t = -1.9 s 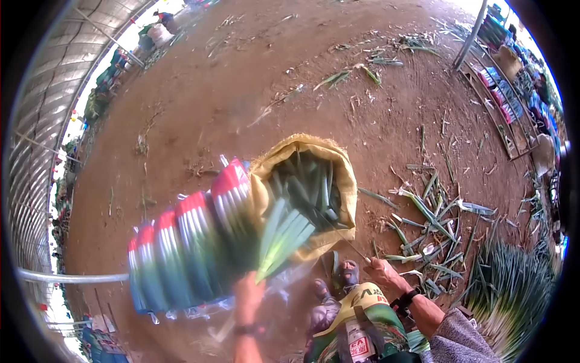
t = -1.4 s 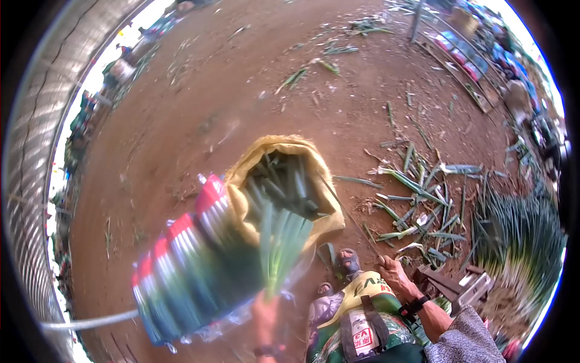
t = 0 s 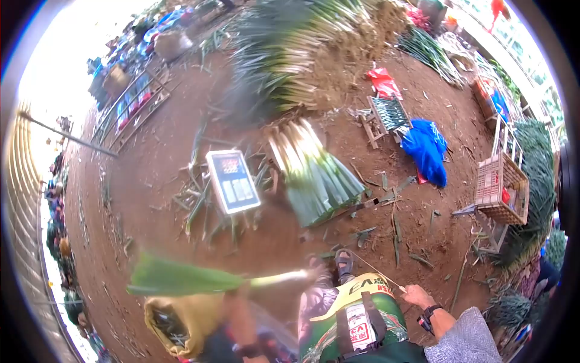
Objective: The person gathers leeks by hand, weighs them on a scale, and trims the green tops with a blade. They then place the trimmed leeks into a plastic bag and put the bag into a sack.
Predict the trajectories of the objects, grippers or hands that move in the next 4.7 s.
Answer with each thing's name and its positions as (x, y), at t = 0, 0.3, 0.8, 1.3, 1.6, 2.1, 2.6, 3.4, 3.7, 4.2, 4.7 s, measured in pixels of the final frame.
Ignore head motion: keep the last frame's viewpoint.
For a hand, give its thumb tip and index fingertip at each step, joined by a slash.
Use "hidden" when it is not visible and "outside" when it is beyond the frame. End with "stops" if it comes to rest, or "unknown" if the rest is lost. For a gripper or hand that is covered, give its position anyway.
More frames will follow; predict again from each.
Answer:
single leek: (231, 282) (268, 242) (307, 210) (301, 200) (298, 183) (293, 169) (287, 172) hidden hidden hidden hidden
long knife with wooden handle: (377, 271) (412, 267) (438, 215) (426, 177) (410, 155) (397, 127) (391, 126) (371, 120) (363, 120) (369, 120) (386, 117)
left hand: (247, 284)/(240, 279) (283, 246)/(273, 241) (311, 208)/(307, 207) (303, 197)/(301, 199) (296, 184)/(298, 184) (290, 171)/(293, 171) (296, 164)/(297, 163) (357, 153)/(355, 155) (369, 159)/(368, 161) (383, 162)/(380, 164) (399, 164)/(396, 169)
right hand: (402, 296)/(405, 294) (420, 298)/(422, 302) (451, 246)/(454, 248) (451, 200)/(454, 202) (441, 168)/(445, 168) (425, 125)/(429, 124) (418, 120)/(423, 120) (404, 120)/(407, 120) (399, 117)/(402, 116) (406, 123)/(409, 121) (420, 128)/(424, 130)

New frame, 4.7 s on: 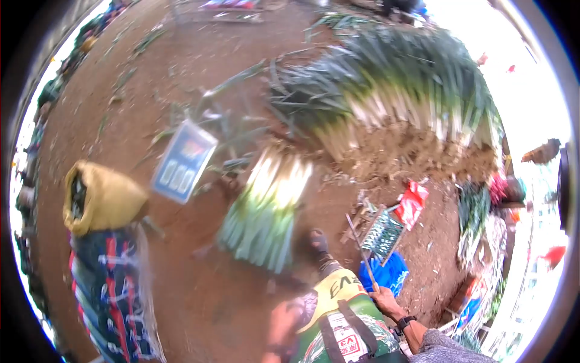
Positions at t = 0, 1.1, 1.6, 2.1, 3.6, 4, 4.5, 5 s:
long knife with wooden handle: (362, 251) (418, 262) (408, 358) outside hidden hidden hidden hidden
blue mesh drawstring bag: hidden hidden hidden hidden (382, 276) (389, 277) (430, 290) (456, 302)
bundle of blue mesh bags: (384, 274) (384, 274) (384, 274) (384, 274) (384, 274) (384, 274) (403, 278) (419, 277)
left hand: (303, 310)/(301, 305) (331, 273)/(329, 269) (330, 286)/(328, 285) (355, 298)/(352, 294) (336, 296)/(333, 293) (336, 293)/(334, 291) (342, 299)/(340, 297) (365, 284)/(362, 283)
right hand: (370, 294)/(373, 296) (409, 285)/(409, 291) (386, 362)/outside outside (372, 275)/(375, 271) (389, 282)/(387, 282) (443, 303)/(445, 301) (471, 317)/(471, 316)

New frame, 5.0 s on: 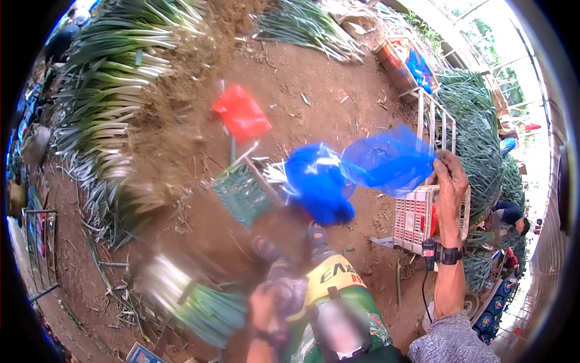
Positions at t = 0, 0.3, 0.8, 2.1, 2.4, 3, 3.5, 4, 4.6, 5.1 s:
blue mesh drawstring bag: (388, 162) (379, 179) (345, 156) (288, 294) (284, 292) (277, 290) (286, 294) (289, 294) outside (217, 335)
bundle of blue mesh bags: (317, 180) (308, 175) (312, 141) (318, 145) stops
red plastic bag: hidden (317, 208) (317, 208) (317, 208) (317, 208) (316, 209) (319, 211) (331, 213) (297, 226) (227, 264)
left hand: (273, 290)/(273, 285) (250, 292)/(250, 287) (281, 267)/(281, 262) (284, 297)/(278, 293) (280, 298)/(274, 298) (275, 300)/(263, 294) (281, 294)/(274, 293) (272, 299)/(270, 300) outside (203, 350)/(200, 354)
right hand: (437, 161)/(436, 154) (426, 173)/(425, 164) (382, 174)/(380, 165) (326, 226)/(326, 222) (331, 230)/(333, 229) (323, 222)/(325, 221) (326, 226)/(329, 229) (349, 222)/(349, 222) (314, 222)/(313, 217) (251, 252)/(256, 250)

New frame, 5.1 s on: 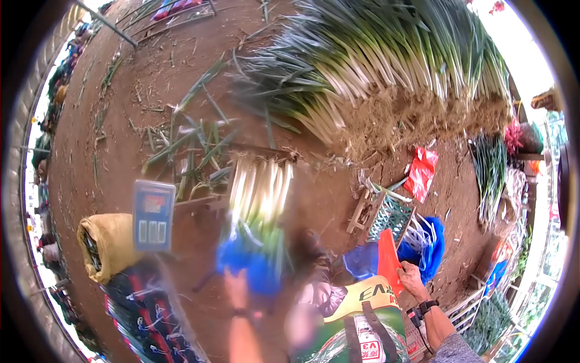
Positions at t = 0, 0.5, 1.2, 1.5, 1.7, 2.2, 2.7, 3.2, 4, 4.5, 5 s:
red plastic bag: (389, 260) (358, 224) (303, 141) (296, 162) (293, 175) (269, 183) (254, 173) (266, 187) (266, 184) (276, 188) (274, 185)
left hand: (244, 271)/(227, 265) (243, 260)/(222, 255) (326, 208)/(324, 206) (326, 203)/(328, 202) (293, 188)/(299, 187) (281, 206)/(273, 199) (246, 206)/(244, 198) (256, 215)/(253, 216) (296, 200)/(300, 198) (264, 236)/(273, 235) (282, 215)/(245, 204)
right hand: (399, 269)/(400, 270) (377, 229)/(377, 229) (338, 124)/(333, 133) (337, 159)/(337, 162) (339, 177)/(334, 174) (313, 171)/(313, 160) (300, 168)/(298, 167) (308, 179)/(311, 185) (298, 192)/(299, 195) (305, 150)/(302, 158) (303, 187)/(299, 186)

